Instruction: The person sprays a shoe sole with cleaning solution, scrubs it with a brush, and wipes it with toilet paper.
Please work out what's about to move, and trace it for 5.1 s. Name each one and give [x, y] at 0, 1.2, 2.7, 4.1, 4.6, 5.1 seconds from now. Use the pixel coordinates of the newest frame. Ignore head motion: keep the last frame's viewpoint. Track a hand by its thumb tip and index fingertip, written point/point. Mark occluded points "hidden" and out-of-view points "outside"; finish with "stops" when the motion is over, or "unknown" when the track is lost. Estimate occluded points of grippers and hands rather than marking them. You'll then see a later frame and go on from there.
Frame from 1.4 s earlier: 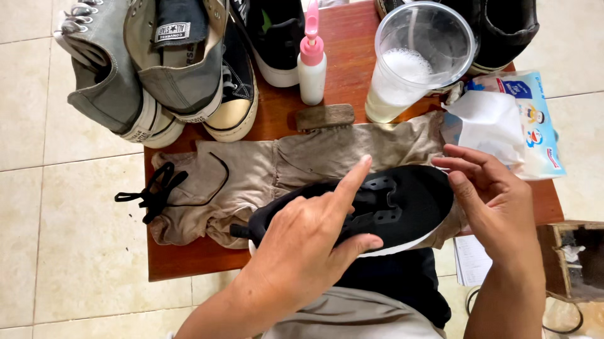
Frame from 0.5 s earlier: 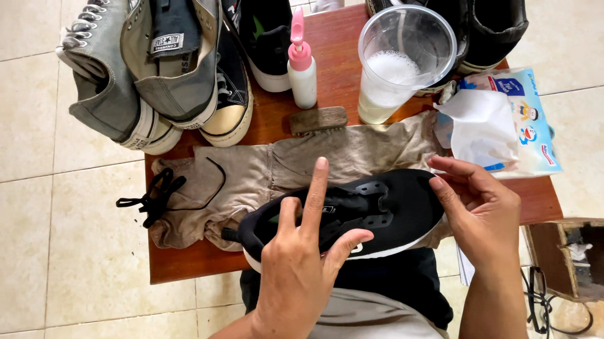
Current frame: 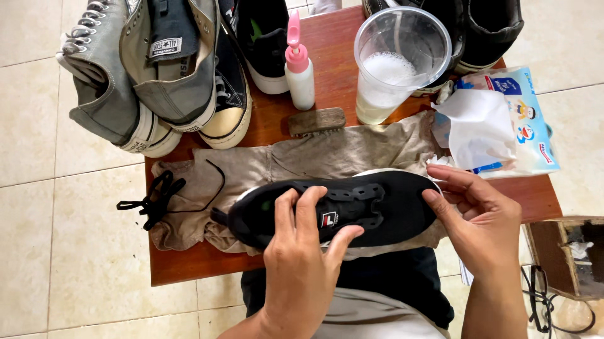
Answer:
black sneaker with white sole and no laces: [332, 211] [312, 171] [313, 184] [296, 192] stops
white bottle with pink pump: [299, 76] [299, 76] [299, 76] [286, 78] [382, 207] [368, 213]
left hand: [361, 228]/[322, 192] [329, 252]/[287, 200] [300, 252]/[298, 218] [315, 273]/[299, 239] [317, 271]/[298, 238] [319, 269]/[302, 237]
right hand: [428, 193]/[434, 171] [413, 183]/[454, 140] [425, 97]/[437, 53] [286, 75]/[281, 30] [365, 152]/[345, 103] [301, 149]/[302, 147]

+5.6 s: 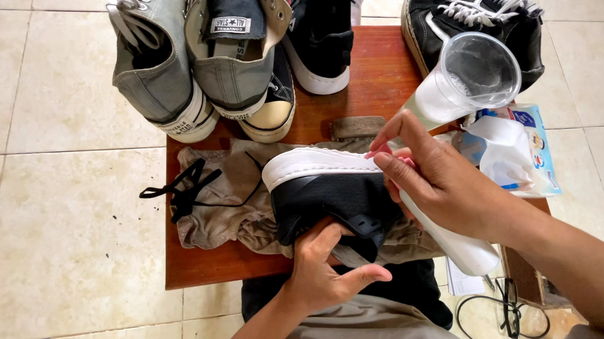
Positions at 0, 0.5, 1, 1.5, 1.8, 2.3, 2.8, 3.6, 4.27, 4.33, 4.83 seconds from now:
black sneaker with white sole and no laces: [357, 193] [360, 192] [365, 190] [361, 192] [337, 201] [329, 202] [359, 194] [363, 189] [364, 193] [364, 191] [357, 193]
white bottle with pink pump: [441, 224] [480, 229] [506, 238] [481, 237] [398, 202] [395, 206] [394, 75] [367, 83] stops
clear plastic toothbrush: [478, 110] [478, 110] [478, 110] [478, 110] [478, 110] [478, 110] [478, 110] [478, 110] [478, 110] [477, 109] [530, 77]
left hand: [390, 274]/[359, 240] [389, 275]/[358, 240] [389, 275]/[358, 240] [389, 275]/[359, 238] [387, 274]/[363, 241] [381, 276]/[361, 239] [382, 281]/[357, 243] [388, 283]/[352, 238] [384, 280]/[347, 239] [383, 279]/[353, 244] [378, 272]/[356, 233]
right hand: [379, 158]/[377, 156] [428, 150]/[420, 153] [461, 159]/[457, 161] [424, 162]/[409, 163] [311, 152]/[321, 155] [303, 159]/[312, 160] [391, 26]/[405, 29] [395, 81]/[396, 32] [498, 116]/[481, 100] [494, 117]/[477, 103] [534, 71]/[543, 61]

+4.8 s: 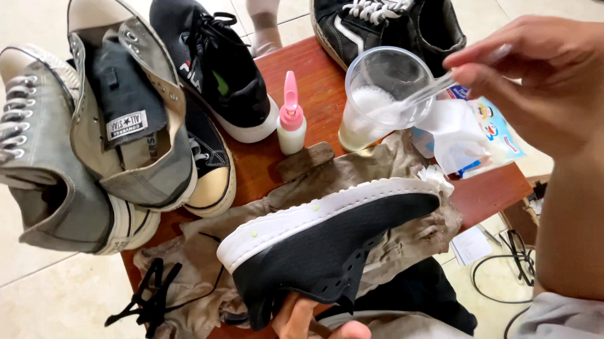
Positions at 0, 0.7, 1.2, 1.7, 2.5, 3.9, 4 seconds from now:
clear plastic toothbrush: [444, 83] [429, 78] [406, 89] [398, 98] [459, 73] [471, 119] [472, 120]
left hand: [365, 323]/[335, 281] [356, 332]/[338, 305] [361, 335]/[330, 283] [362, 337]/[333, 278] outside/[330, 287] [365, 330]/[328, 287] [365, 327]/[326, 287]
right hand: [445, 75]/[451, 63] [416, 79]/[424, 82] [395, 86]/[404, 83] [389, 82]/[397, 77] [540, 25]/[519, 34] [541, 130]/[498, 129] [544, 139]/[514, 131]

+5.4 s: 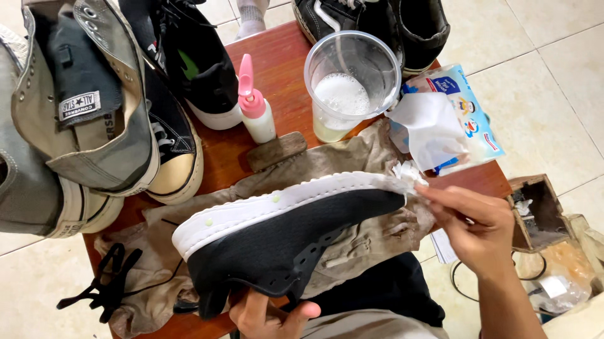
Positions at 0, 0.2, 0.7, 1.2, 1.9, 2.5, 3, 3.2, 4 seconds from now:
clear plastic toothbrush: [423, 193] [430, 194] [417, 188] [404, 186] [437, 194] [417, 186] [412, 177] [438, 188] [411, 191]
left hand: [318, 310]/[276, 269] [317, 307]/[277, 269] [320, 307]/[276, 264] [325, 313]/[279, 268] [323, 318]/[281, 271] [320, 308]/[285, 261] [322, 317]/[278, 266] [319, 312]/[277, 268] [315, 322]/[295, 298]
right hand: [431, 201]/[421, 190] [436, 200]/[428, 191] [430, 188]/[426, 189] [418, 182]/[425, 199] [447, 186]/[458, 211] [435, 184]/[443, 206] [427, 174]/[441, 200] [448, 182]/[460, 207] [426, 183]/[437, 207]

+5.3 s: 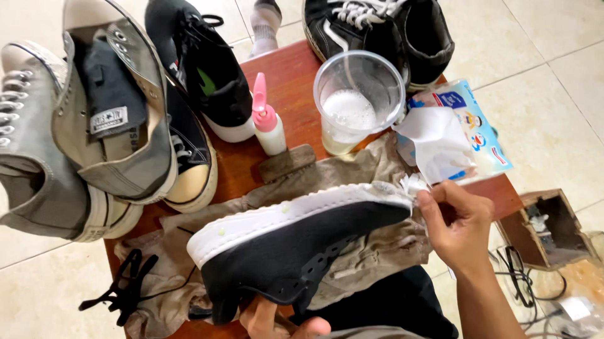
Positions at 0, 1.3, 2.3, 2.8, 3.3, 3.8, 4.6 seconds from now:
clear plastic toothbrush: [412, 199] [428, 194] [425, 195] [422, 194] [417, 194] [406, 193] [430, 189]
left hand: [325, 321]/[287, 274] [330, 326]/[300, 273] [332, 328]/[294, 275] [333, 333]/[297, 273] [334, 329]/[299, 274] [333, 329]/[302, 273] [335, 327]/[308, 275]
right hand: [425, 191]/[434, 217] [440, 184]/[449, 206] [445, 185]/[447, 201] [441, 182]/[448, 202] [433, 181]/[441, 205] [420, 177]/[436, 208] [440, 178]/[450, 197]

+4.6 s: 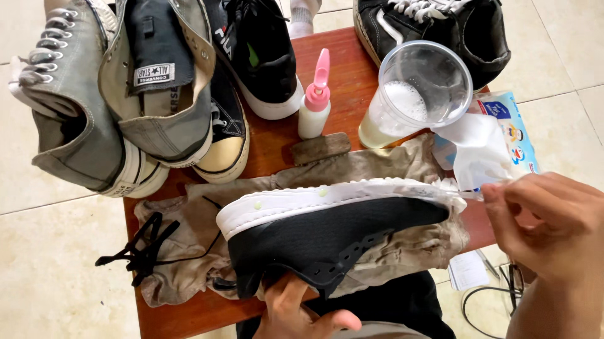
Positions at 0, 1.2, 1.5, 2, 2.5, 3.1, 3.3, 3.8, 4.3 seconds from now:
clear plastic toothbrush: [472, 195] [411, 190] [469, 190] [459, 190] [447, 189] [461, 189] [391, 190] stops
left hand: [353, 318]/[325, 265] [356, 310]/[327, 259] [355, 317]/[325, 265] [351, 313]/[324, 261] [355, 317]/[324, 268] [360, 320]/[324, 282] [354, 319]/[324, 269] [357, 317]/[322, 264] [357, 314]/[324, 259]
right hand: [485, 184]/[492, 205] [427, 169]/[445, 201] [476, 173]/[502, 207] [473, 175]/[494, 208] [459, 172]/[473, 199] [473, 173]/[493, 205] [408, 171]/[425, 199] [403, 165]/[418, 196] [402, 164]/[419, 197]

